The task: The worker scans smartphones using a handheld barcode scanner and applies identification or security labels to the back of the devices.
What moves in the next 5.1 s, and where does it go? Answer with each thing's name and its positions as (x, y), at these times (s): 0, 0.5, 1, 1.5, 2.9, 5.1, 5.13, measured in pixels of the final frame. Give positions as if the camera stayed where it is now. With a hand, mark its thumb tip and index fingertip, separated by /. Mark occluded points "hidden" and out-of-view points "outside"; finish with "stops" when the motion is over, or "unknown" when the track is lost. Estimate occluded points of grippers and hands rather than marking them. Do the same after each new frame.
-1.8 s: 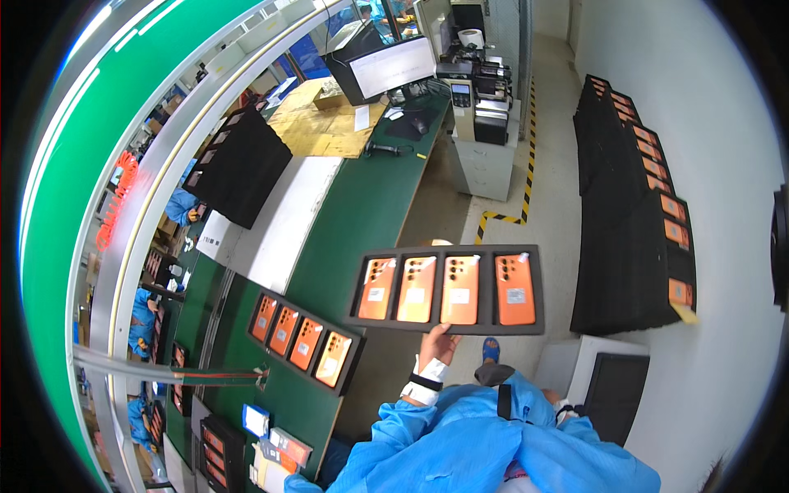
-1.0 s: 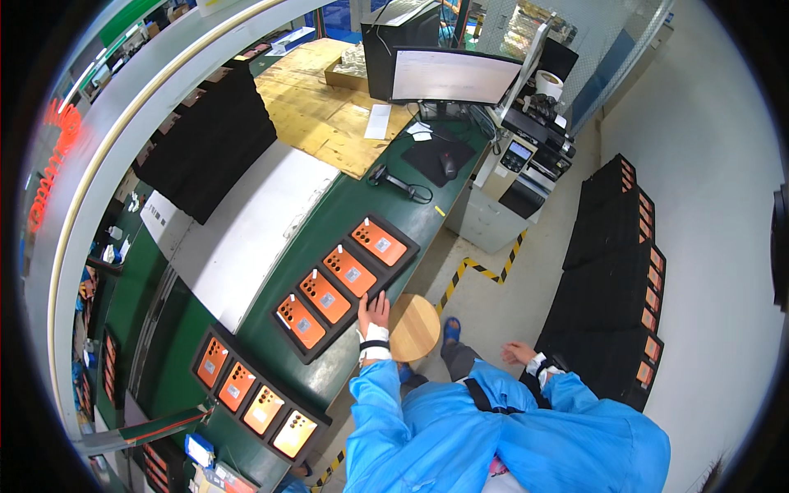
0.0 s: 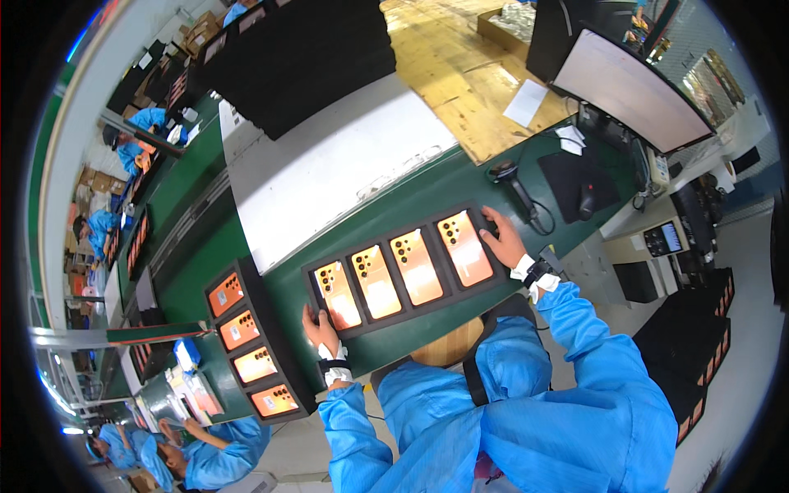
black handheld barcode scanner: (513, 184) (513, 184) (520, 171) (525, 198) (469, 256) (501, 179) (501, 179)
orange smartphone: (465, 249) (475, 234) (466, 236) (460, 241) stops
left hand: (319, 312)/(305, 305) (324, 312)/(314, 301) (335, 316)/(334, 299) (321, 308)/(314, 292) (338, 308)/(340, 296) (330, 259)/(327, 248) (332, 261)/(327, 246)
right hand: (484, 232)/(488, 206) (493, 214)/(493, 192) (525, 189)/(534, 159) (525, 219)/(524, 185) (484, 284)/(475, 238) (430, 215)/(427, 200) (429, 217)/(425, 202)

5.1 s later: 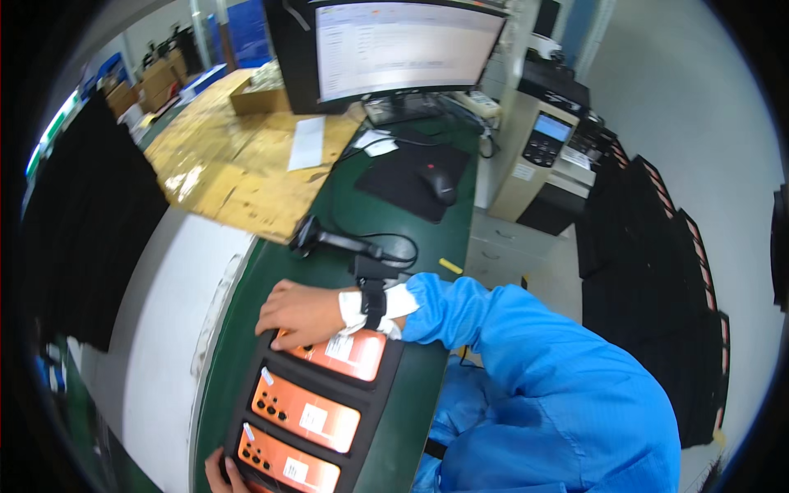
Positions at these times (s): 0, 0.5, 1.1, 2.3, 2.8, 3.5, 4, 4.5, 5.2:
right hand: (280, 347)/(266, 331) (284, 349)/(265, 334) (296, 326)/(274, 316) (290, 337)/(271, 324) stops

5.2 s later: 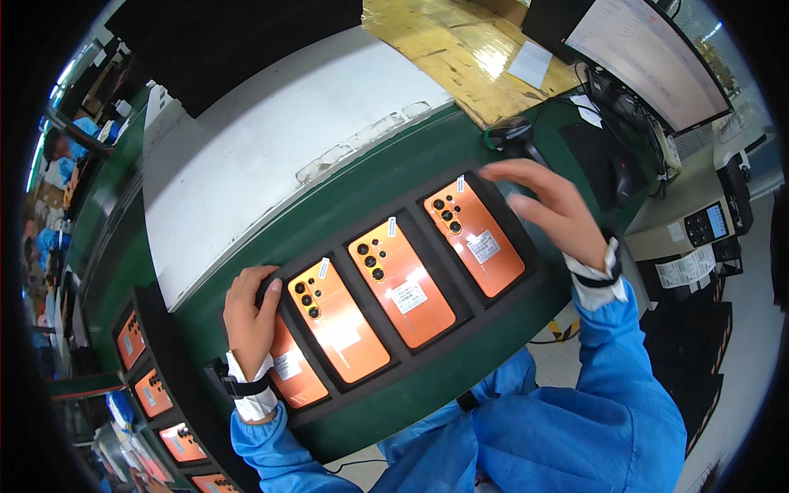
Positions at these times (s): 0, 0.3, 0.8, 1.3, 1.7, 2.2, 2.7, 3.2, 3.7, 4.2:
white printed label strip: (685, 267) (685, 267) (686, 266) (685, 274) (653, 288) (484, 360) (487, 330) (497, 329) (490, 308) (513, 313)
white barcode label: hidden hidden hidden hidden hidden hidden hidden hidden (498, 294) (524, 216)
left hand: (275, 283)/(273, 272) (267, 287)/(264, 277) (272, 303)/(268, 278) (265, 306)/(261, 269) (266, 303)/(259, 286) (436, 363)/(433, 341) (449, 325)/(445, 294) (471, 308)/(459, 304) (466, 294)/(453, 292) (506, 282)/(502, 275)
right hand: (515, 202)/(497, 173) (644, 242)/(634, 234) (698, 276)/(705, 279) (690, 260)/(688, 256) (644, 294)/(640, 282) (495, 375)/(473, 348) (503, 329)/(487, 306) (484, 299)/(482, 294) (489, 271)/(481, 265) (534, 215)/(528, 210)

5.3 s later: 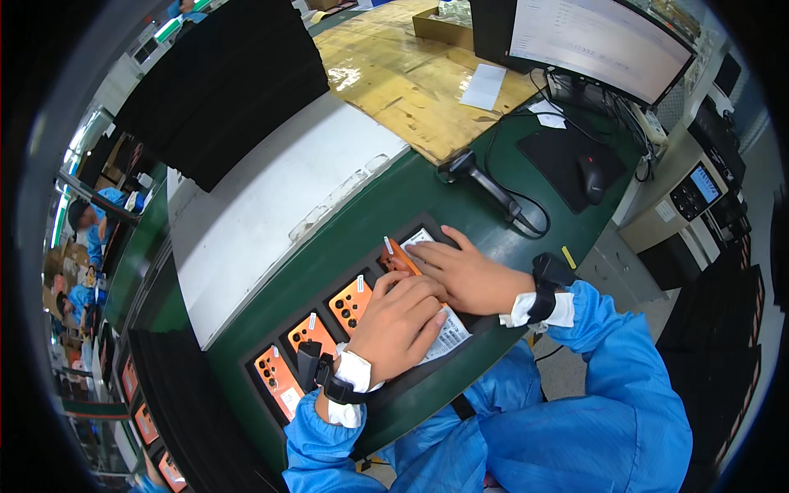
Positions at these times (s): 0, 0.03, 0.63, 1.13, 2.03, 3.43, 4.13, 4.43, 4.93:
orange smartphone: (317, 343) (317, 343) (317, 343) (317, 343) (317, 343) (317, 343) (317, 343) (317, 343) (319, 364)
white printed label strip: (446, 335) (445, 336) (397, 349) (397, 358) (396, 358) (362, 358) (364, 334) stops
white barcode label: hidden hidden hidden (423, 341) (440, 285) hidden hidden hidden hidden
left hand: (441, 319)/(439, 312) (440, 319)/(439, 311) (392, 344)/(385, 336) (392, 343)/(388, 337) (397, 341)/(401, 337) (336, 354)/(341, 352) (318, 369)/(335, 359) (330, 372)/(344, 365) (313, 367)/(320, 363)
right hand: (435, 289)/(415, 265) (434, 287)/(414, 263) (420, 339)/(425, 327) (398, 332)/(403, 325) (447, 272)/(442, 265) (377, 351)/(356, 327) (383, 325)/(376, 315) stops

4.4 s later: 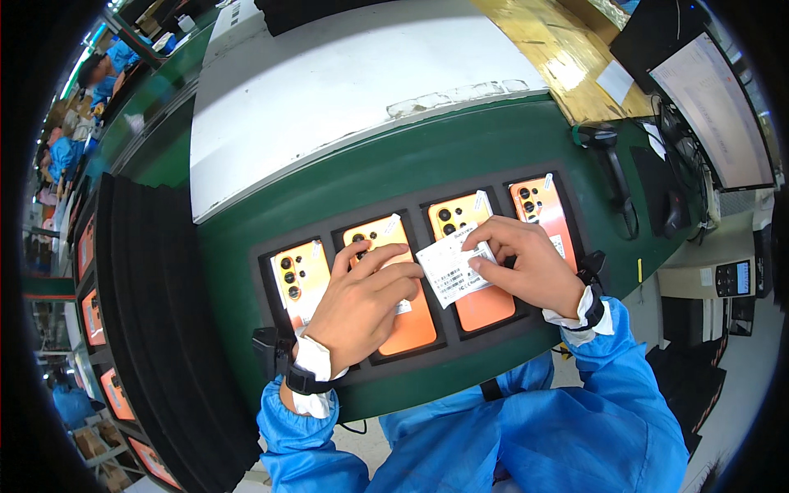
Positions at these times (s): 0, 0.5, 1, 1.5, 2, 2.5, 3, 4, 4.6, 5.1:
black foam tray of four orange phones: (434, 274) (434, 274) (434, 274) (434, 274) (434, 274) (429, 272) (424, 175) (374, 75) stops
black foam tray of four orange phones: (105, 357) (105, 357) (105, 357) (105, 357) (105, 357) (105, 357) (105, 357) (105, 357) (117, 360) (151, 335)
orange smartphone: (544, 226) (544, 226) (544, 226) (544, 226) (544, 226) (544, 237) (548, 135) (472, 54) stops
orange smartphone: (472, 261) (472, 261) (472, 261) (472, 261) (472, 261) (470, 261) (469, 161) (408, 63) stops
orange smartphone: (391, 285) (388, 289) (379, 291) (368, 308) (381, 311) (388, 291) (375, 196) (339, 83) stops
white printed label strip: (457, 266) (455, 265) (449, 244) (399, 251) (399, 251) hidden hidden hidden hidden hidden
left hand: (384, 301)/(409, 297) (367, 289)/(385, 287) (410, 314)/(407, 312) (384, 312)/(371, 321) (378, 319)/(371, 320) (295, 366)/(276, 348) (258, 293)/(249, 260) outside outside (346, 411)/(307, 386)
right hand: (477, 263)/(470, 248) (475, 264)/(468, 247) (482, 240)/(465, 228) (432, 246)/(418, 206) (485, 253)/(474, 227) (582, 272)/(583, 238) (595, 163)/(584, 136) (403, 214)/(386, 212) (385, 310)/(366, 299) (317, 290)/(293, 256)

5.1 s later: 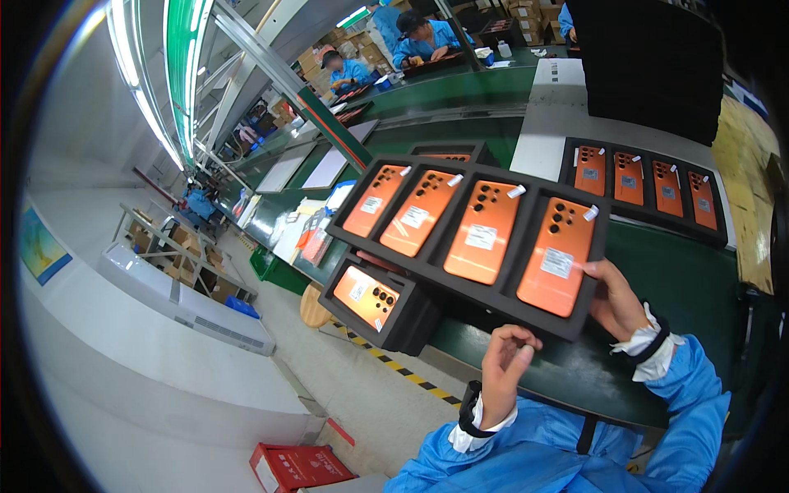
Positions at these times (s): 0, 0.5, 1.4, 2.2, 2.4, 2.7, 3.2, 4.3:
black foam tray of four orange phones: (450, 224) (636, 317) (687, 291) (687, 291) (687, 291) (687, 291) (687, 291) (677, 286)
black handheld barcode scanner: (750, 306) (750, 306) (750, 306) (718, 350) (695, 342) (687, 336) (644, 323) (762, 326)
left hand: (534, 356)/(526, 326) (616, 407)/(627, 356) (506, 253)/(505, 228) (523, 280)/(520, 256) (534, 290)/(530, 263) (553, 303)/(547, 269) (565, 312)/(559, 274) (576, 255)/(580, 233)
right hand: (590, 269)/(575, 252) (732, 374)/(715, 356) (745, 338)/(762, 320) (707, 379)/(729, 327) (689, 375)/(708, 319) (679, 366)/(698, 311) (641, 353)/(656, 293) unknown

